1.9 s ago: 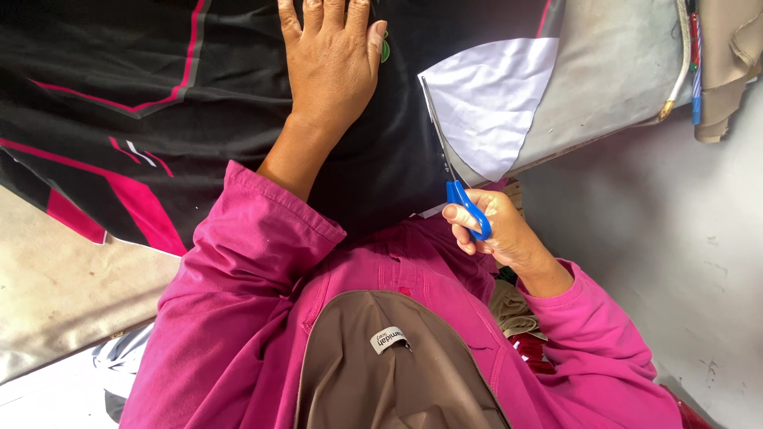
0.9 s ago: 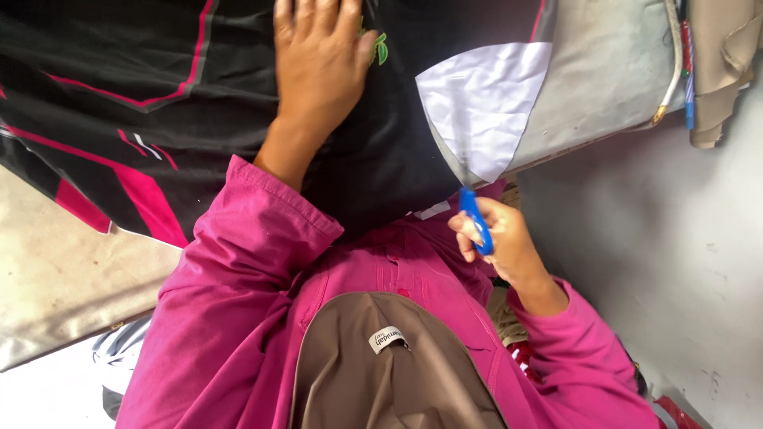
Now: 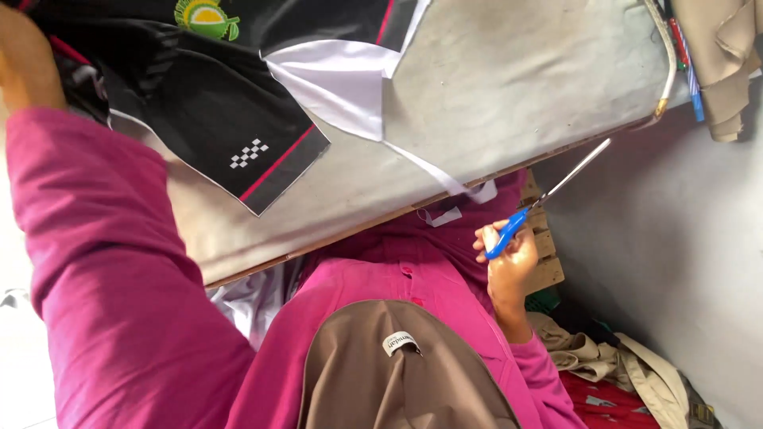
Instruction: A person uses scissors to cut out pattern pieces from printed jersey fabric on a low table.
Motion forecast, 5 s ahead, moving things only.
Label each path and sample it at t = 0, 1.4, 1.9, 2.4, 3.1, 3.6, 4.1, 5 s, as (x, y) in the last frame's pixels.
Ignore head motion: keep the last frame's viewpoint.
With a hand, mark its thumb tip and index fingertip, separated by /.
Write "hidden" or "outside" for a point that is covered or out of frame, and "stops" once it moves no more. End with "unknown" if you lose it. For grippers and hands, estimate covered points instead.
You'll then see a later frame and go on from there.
blue-handled scissors: (533, 207) outside outside (613, 63) (590, 85) (596, 85) (516, 185) (457, 239)
black, pink and white printed jersey fabric: (215, 77) (271, 26) (309, 14) (432, 32) (412, 68) (415, 67) (416, 84) (421, 97)
left hand: (36, 33)/(20, 8) outside unknown
right hand: (486, 226)/(496, 227) outside outside (596, 94)/(610, 91) (572, 105)/(584, 114) (580, 108)/(593, 118) (486, 210)/(501, 210) (462, 269)/(457, 275)

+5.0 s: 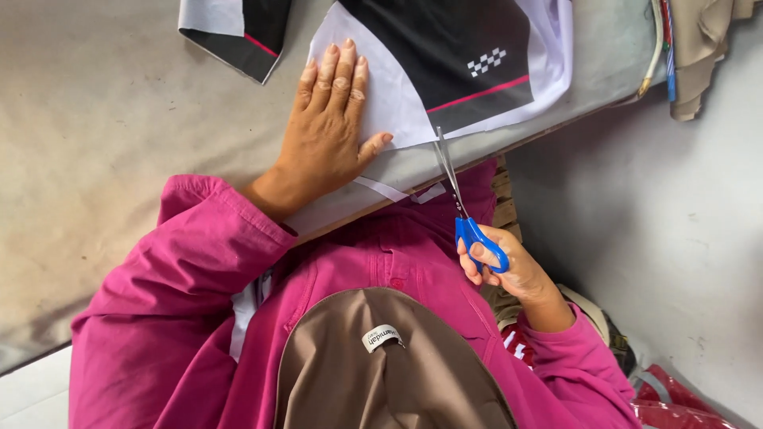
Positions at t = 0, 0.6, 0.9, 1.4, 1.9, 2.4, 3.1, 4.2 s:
blue-handled scissors: (463, 214) (460, 215) (458, 205) (458, 199) (460, 197) (460, 184) (453, 171) (453, 151)
right hand: (472, 247)/(461, 252) (458, 248)/(460, 255) (461, 234)/(455, 241) (455, 229)/(458, 235) (458, 228)/(472, 238) (460, 215)/(463, 222) (452, 201)/(460, 208) (455, 183)/(467, 192)

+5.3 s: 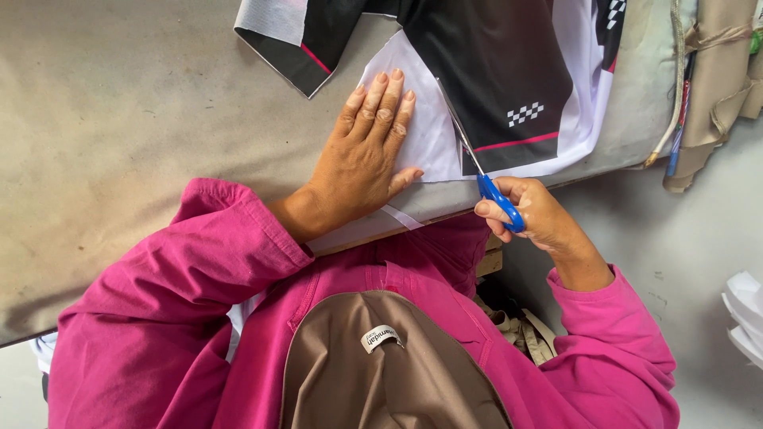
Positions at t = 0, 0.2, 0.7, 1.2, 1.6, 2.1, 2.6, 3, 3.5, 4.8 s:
blue-handled scissors: (482, 175) (484, 173) (484, 165) (481, 156) (480, 150) (477, 144) (471, 139) (467, 135) (459, 131) (590, 222)
black, pink and white printed jersey fabric: (477, 66) (477, 66) (477, 66) (477, 66) (477, 66) (477, 66) (477, 66) (477, 66) (477, 66) outside
white fabric offcut: hidden hidden hidden hidden hidden hidden hidden (420, 123) (419, 123) (513, 276)
left hand: (426, 172)/(411, 94) (425, 172)/(413, 94) (424, 172)/(412, 94) (425, 171)/(413, 92) (425, 170)/(412, 91) (424, 171)/(413, 92) (425, 169)/(412, 91) (423, 173)/(412, 94) (425, 170)/(411, 91) outside
right hand: (475, 207)/(494, 214) (475, 207)/(499, 215) (475, 198)/(501, 205) (473, 189)/(498, 195) (475, 185)/(502, 190) (470, 179)/(497, 183) (466, 173)/(490, 177) (462, 170)/(487, 176) (452, 165)/(479, 175) (540, 234)/(546, 237)

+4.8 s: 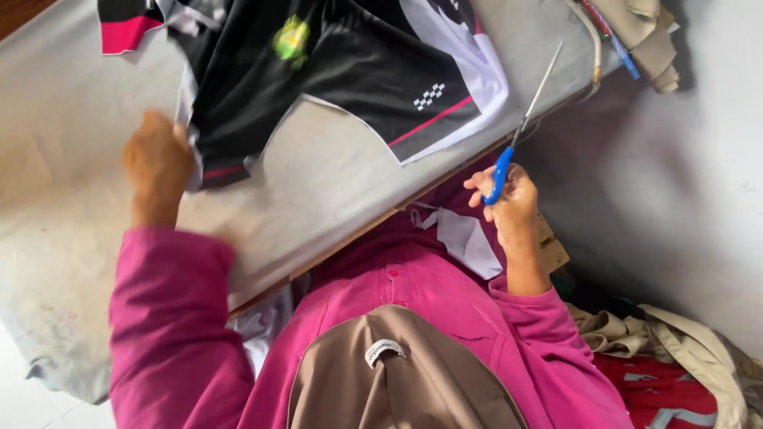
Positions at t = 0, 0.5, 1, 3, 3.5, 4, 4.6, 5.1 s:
blue-handled scissors: (511, 145) (496, 127) (467, 21) (469, 142) (464, 150) (468, 176) (450, 208) (445, 219)
black, pink and white printed jersey fabric: (328, 66) (314, 102) (303, 108) hidden (224, 129) (209, 130) (214, 132) (240, 139)
left hand: (175, 129)/(163, 132) (239, 58)/(223, 69) (99, 26)/(101, 26) unknown
right hand: (474, 175)/(486, 177) (466, 156)/(473, 153) (469, 45)/(481, 22) (442, 166)/(453, 164) (439, 182)/(452, 177) (450, 209)/(458, 201) (446, 235)/(444, 236) (462, 242)/(448, 260)

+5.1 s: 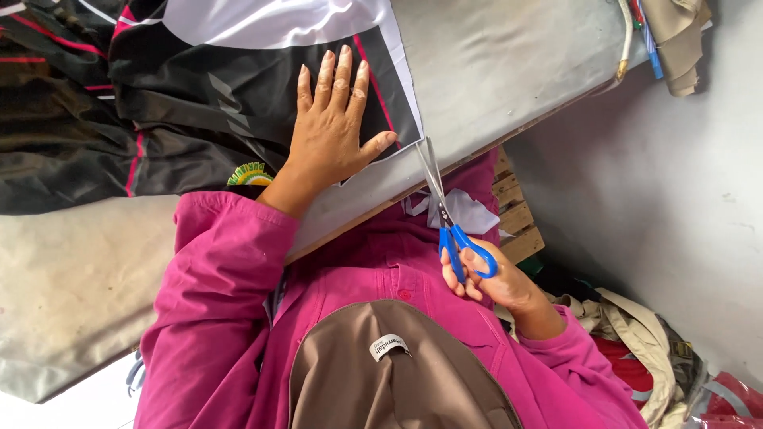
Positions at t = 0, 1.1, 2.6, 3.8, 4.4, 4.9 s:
blue-handled scissors: (446, 219) (441, 207) (431, 181) (418, 164) (415, 153) (411, 144)
black, pink and white printed jersey fabric: (203, 101) (172, 108) stops
right hand: (464, 248)/(444, 262) (441, 237)/(445, 248) (432, 209)/(438, 221) (420, 191)/(428, 204) (416, 182)/(426, 196) (412, 173)/(423, 188)

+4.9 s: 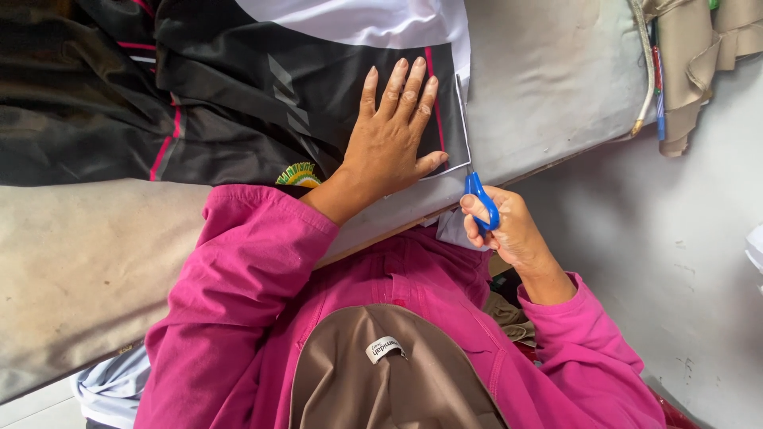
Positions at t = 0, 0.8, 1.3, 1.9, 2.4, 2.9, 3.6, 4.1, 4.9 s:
blue-handled scissors: (472, 172) (472, 160) (472, 151) (472, 141) (471, 135) (564, 119) (601, 37) stops
black, pink and white printed jersey fabric: (232, 95) (232, 95) (232, 95) (232, 95) (232, 95) (232, 95) (232, 95) outside (180, 44)
left hand: (449, 156)/(437, 77) (450, 156)/(436, 77) (449, 157)/(436, 78) (450, 156)/(436, 77) (450, 157)/(439, 78) (403, 189)/(400, 144) (314, 213)/(242, 189) (295, 206)/(259, 184) outside
right hand: (464, 198)/(469, 213) (464, 185)/(465, 201) (464, 176)/(464, 193) (465, 164)/(467, 182) (463, 161)/(467, 179) (550, 151)/(545, 153) (537, 24)/(546, 11) outside (466, 105)/(473, 113)

